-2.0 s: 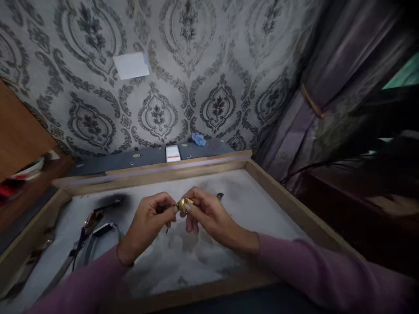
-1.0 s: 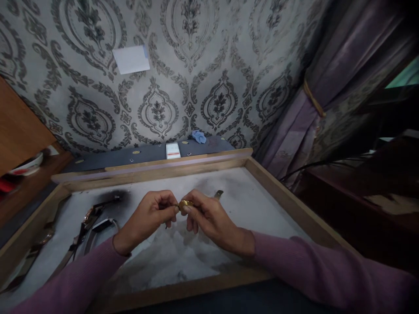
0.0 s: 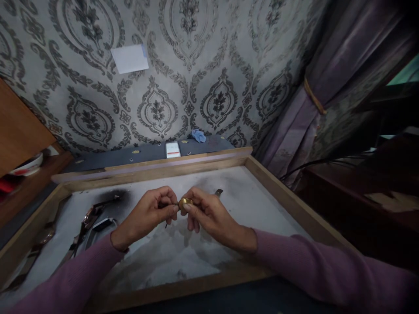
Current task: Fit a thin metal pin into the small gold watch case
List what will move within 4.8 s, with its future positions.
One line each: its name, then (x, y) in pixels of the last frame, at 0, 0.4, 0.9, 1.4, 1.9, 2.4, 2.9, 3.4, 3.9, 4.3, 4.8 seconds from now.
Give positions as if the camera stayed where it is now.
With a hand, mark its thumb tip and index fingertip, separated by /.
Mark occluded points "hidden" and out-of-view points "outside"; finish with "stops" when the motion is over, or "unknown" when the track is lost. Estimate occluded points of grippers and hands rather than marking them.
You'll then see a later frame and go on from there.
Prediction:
dark metal watch strap piece: (172, 205) (172, 211) (173, 213) (175, 215) (173, 208) (172, 207) (172, 206) (171, 202) stops
left hand: (184, 208)/(177, 209) (181, 214)/(179, 208) (183, 214)/(180, 207) (185, 219)/(184, 210) (186, 211)/(182, 216) (184, 207)/(182, 217) (183, 209)/(183, 215) (179, 206)/(179, 211) (178, 207)/(177, 212) (178, 206)/(178, 209) (178, 206)/(177, 208)
right hand: (182, 203)/(185, 209) (180, 209)/(184, 214) (180, 212)/(185, 215) (182, 219)/(184, 217) (186, 215)/(186, 211) (182, 208)/(186, 209) (186, 207)/(190, 207) (185, 202)/(189, 204) stops

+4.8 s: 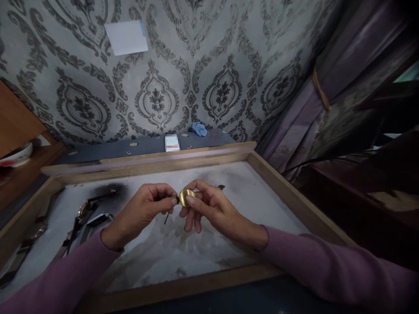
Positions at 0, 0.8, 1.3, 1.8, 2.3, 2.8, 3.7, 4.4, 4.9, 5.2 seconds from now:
small gold watch case: (187, 197) (186, 196) (187, 194) (188, 193) (188, 193) (188, 191) hidden (198, 202) stops
left hand: (179, 203)/(178, 205) (179, 197)/(178, 202) (179, 194)/(177, 199) (180, 194)/(179, 199) (181, 195)/(180, 199) (175, 194)/(175, 198) (181, 196)/(179, 201) (183, 198)/(179, 206) (179, 200)/(177, 207) (179, 201)/(176, 206)
right hand: (185, 197)/(185, 198) (186, 194)/(186, 197) (187, 192)/(186, 196) (187, 192)/(186, 195) (188, 193)/(188, 196) (189, 190)/(187, 191) (178, 203)/(183, 205) (177, 204)/(182, 210) (178, 204)/(182, 209) (176, 207)/(182, 210)

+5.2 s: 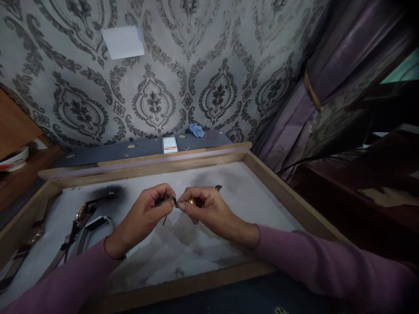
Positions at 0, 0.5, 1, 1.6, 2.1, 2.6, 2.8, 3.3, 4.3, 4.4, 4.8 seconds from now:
small gold watch case: (193, 201) (191, 205) (187, 208) (183, 198) (182, 198) (183, 199) (183, 199) (180, 203) stops
right hand: (173, 207)/(180, 211) (171, 211)/(178, 214) (176, 200)/(174, 203) (180, 202)/(179, 201) (180, 201)/(179, 199) (181, 198)/(182, 201) (179, 201)/(180, 200) (178, 204)/(177, 207) stops

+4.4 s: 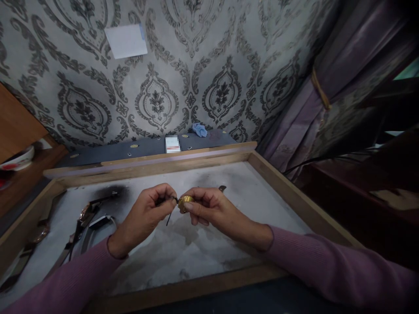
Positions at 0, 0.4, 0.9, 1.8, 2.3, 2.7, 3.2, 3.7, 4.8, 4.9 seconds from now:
dark metal watch strap piece: (173, 199) (173, 199) (168, 205) (169, 204) (171, 205) stops
left hand: (178, 199)/(175, 206) (178, 201)/(176, 207) (176, 205)/(174, 210) (178, 204)/(174, 214) (178, 206)/(175, 216) (182, 203)/(176, 213) (184, 207)/(178, 216) (183, 211)/(178, 216) (182, 209)/(180, 211) (182, 211)/(179, 212)
right hand: (182, 205)/(182, 209) (182, 204)/(182, 209) (182, 205)/(182, 213) (181, 204)/(181, 212) (184, 206)/(185, 215) (183, 204)/(185, 214) (187, 205)/(188, 217) (187, 210)/(190, 221) (183, 208)/(183, 216) (182, 209)/(183, 217)

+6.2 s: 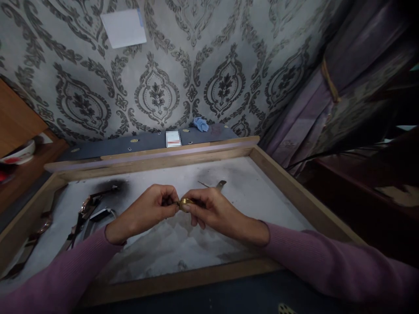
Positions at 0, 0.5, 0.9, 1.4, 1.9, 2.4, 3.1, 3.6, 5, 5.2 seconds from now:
left hand: (181, 208)/(178, 211) (184, 208)/(179, 209) (184, 208)/(179, 210) (182, 205)/(179, 208) (182, 209)/(178, 210) (185, 204)/(180, 207) (182, 207)/(180, 197) (183, 211)/(183, 199) (180, 203)/(181, 209) (180, 202)/(182, 210)
right hand: (181, 207)/(181, 214) (182, 208)/(184, 212) (182, 209)/(184, 212) (180, 203)/(183, 211) (181, 208)/(183, 216) (181, 208)/(185, 208) (179, 210)/(185, 214) (182, 214)/(188, 216) (184, 189)/(183, 194) (185, 190)/(184, 192)

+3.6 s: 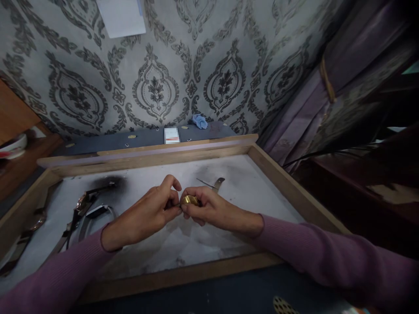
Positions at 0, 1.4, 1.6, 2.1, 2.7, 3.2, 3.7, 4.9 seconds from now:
small gold watch case: (190, 201) (189, 194) (189, 194) (187, 195) (183, 192) (184, 201) (179, 218) (185, 210)
dark metal watch strap piece: (174, 206) (171, 195) (171, 195) (170, 194) (166, 191) (168, 201) (168, 211) (166, 206)
left hand: (182, 207)/(182, 196) (179, 199)/(180, 206) (179, 199)/(181, 207) (177, 199)/(180, 206) (176, 195)/(176, 202) (174, 207)/(176, 213) (169, 219)/(177, 227) (168, 212)/(176, 214)
right hand: (181, 211)/(187, 212) (183, 186)/(183, 191) (185, 186)/(183, 189) (184, 197)/(187, 197) (180, 192)/(184, 198) (179, 204)/(181, 206) (177, 224)/(182, 224) (180, 207)/(182, 209)

